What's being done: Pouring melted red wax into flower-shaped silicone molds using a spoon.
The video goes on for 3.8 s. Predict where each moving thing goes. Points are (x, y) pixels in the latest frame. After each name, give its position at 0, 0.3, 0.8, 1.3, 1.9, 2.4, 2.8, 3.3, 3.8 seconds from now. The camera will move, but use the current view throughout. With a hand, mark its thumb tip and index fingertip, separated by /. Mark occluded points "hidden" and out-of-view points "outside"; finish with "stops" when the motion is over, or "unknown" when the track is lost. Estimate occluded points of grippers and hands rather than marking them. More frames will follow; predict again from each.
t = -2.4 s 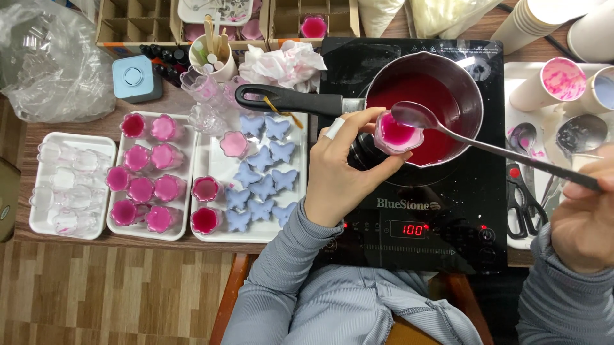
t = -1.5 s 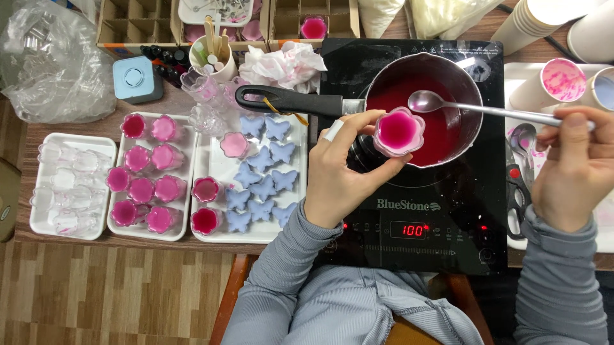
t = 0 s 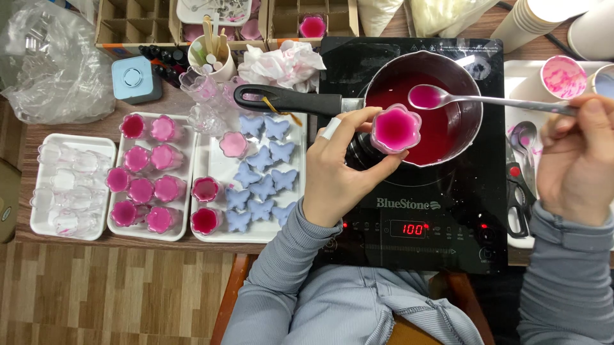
long metal spoon: (499, 102) (520, 93) (504, 109) (517, 100) (531, 90) (494, 104) (471, 119) (460, 121) (500, 93)
left hand: (401, 155)/(379, 112) (404, 152)/(383, 109) (413, 148)/(392, 104) (413, 148)/(393, 105) (410, 149)/(389, 105) (408, 151)/(387, 106) stops
right hand: (591, 119)/(576, 125) outside/(598, 138) outside/(595, 132) unknown

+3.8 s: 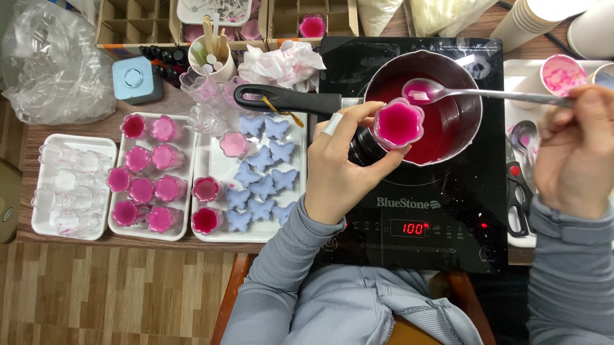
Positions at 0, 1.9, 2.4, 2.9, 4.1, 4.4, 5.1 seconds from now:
long metal spoon: (499, 94) hidden (483, 108) (459, 111) (516, 80) (520, 82) (511, 97)
flower-shaped mold with pink wax: (398, 124) (397, 123) (393, 123) (387, 127) (398, 115) (411, 111) (409, 109)
left hand: (405, 150)/(381, 106) (406, 147)/(380, 106) (402, 150)/(376, 108) (395, 153)/(369, 110) (407, 142)/(384, 100) (417, 138)/(395, 96) (418, 135)/(397, 93)

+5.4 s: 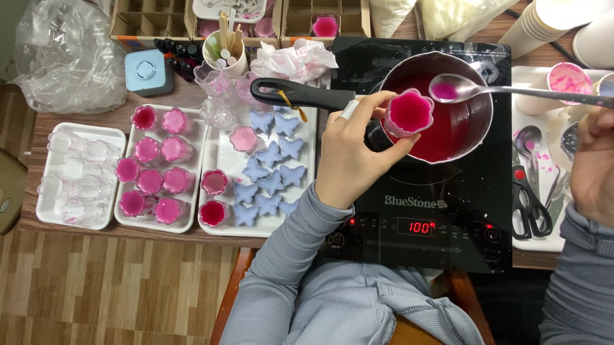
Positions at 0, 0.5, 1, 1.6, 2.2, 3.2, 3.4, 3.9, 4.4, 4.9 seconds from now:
long metal spoon: (523, 91) (478, 112) (454, 112) (446, 116) (368, 161) hidden hidden hidden hidden hidden
flower-shaped mold with pink wax: (409, 113) (399, 117) (383, 123) (346, 144) (277, 167) (205, 162) (194, 157) (198, 149) (202, 151) (211, 152)
left hand: (416, 139)/(395, 99) (405, 143)/(381, 101) (386, 153)/(359, 107) (344, 176)/(313, 134) (274, 200)/(235, 161) (200, 194)/(166, 155) (196, 192)/(154, 148) (183, 188)/(145, 145) (172, 185)/(152, 144) (171, 183)/(155, 146)
right hand: outside/(594, 145) (544, 110)/(537, 114) (502, 112)/(507, 105) (481, 126)/(511, 102) (266, 206)/(253, 136) (181, 193)/(154, 140) (178, 185)/(152, 135) (181, 172)/(162, 127) (188, 173)/(172, 130) (199, 172)/(184, 131)

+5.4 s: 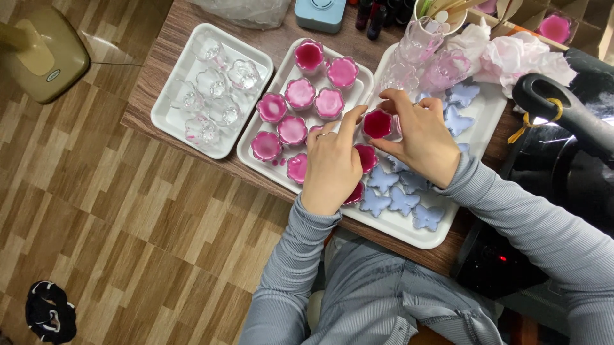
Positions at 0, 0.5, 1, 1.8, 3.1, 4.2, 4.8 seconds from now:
flower-shaped mold with pale pink wax: (408, 120) (408, 120) (411, 120) (451, 184) (602, 211) (594, 204) outside
left hand: (348, 147)/(361, 105) (355, 147)/(367, 105) (372, 147)/(388, 107) (445, 210)/(459, 155) outside outside outside
right hand: (373, 144)/(385, 97) (395, 137)/(402, 90) (404, 136)/(420, 83) (454, 210)/(497, 158) outside outside outside

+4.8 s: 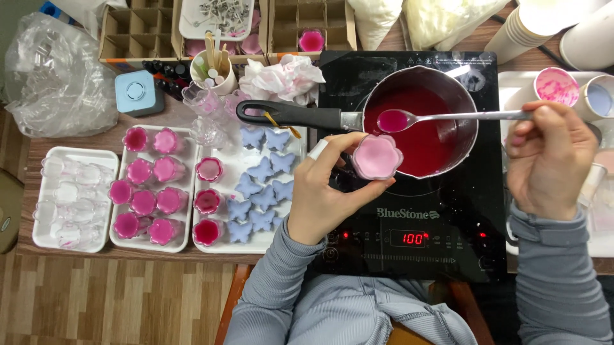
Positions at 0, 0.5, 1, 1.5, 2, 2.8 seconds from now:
long metal spoon: (460, 116) (512, 91) (504, 114) (501, 125) (519, 87) (449, 134)
flower-shaped mold with pale pink wax: (376, 157) (400, 133) (403, 123) (402, 123) (393, 126) (383, 131)
left hand: (390, 181)/(366, 137) (411, 159)/(387, 114) (416, 149)/(393, 104) (414, 149)/(392, 104) (403, 150)/(383, 107) (394, 154)/(372, 113)
right hand: (544, 114)/(534, 119) outside/(601, 112) outside/(595, 132) outside/(588, 171) outside/(594, 120) (509, 121)/(498, 124)

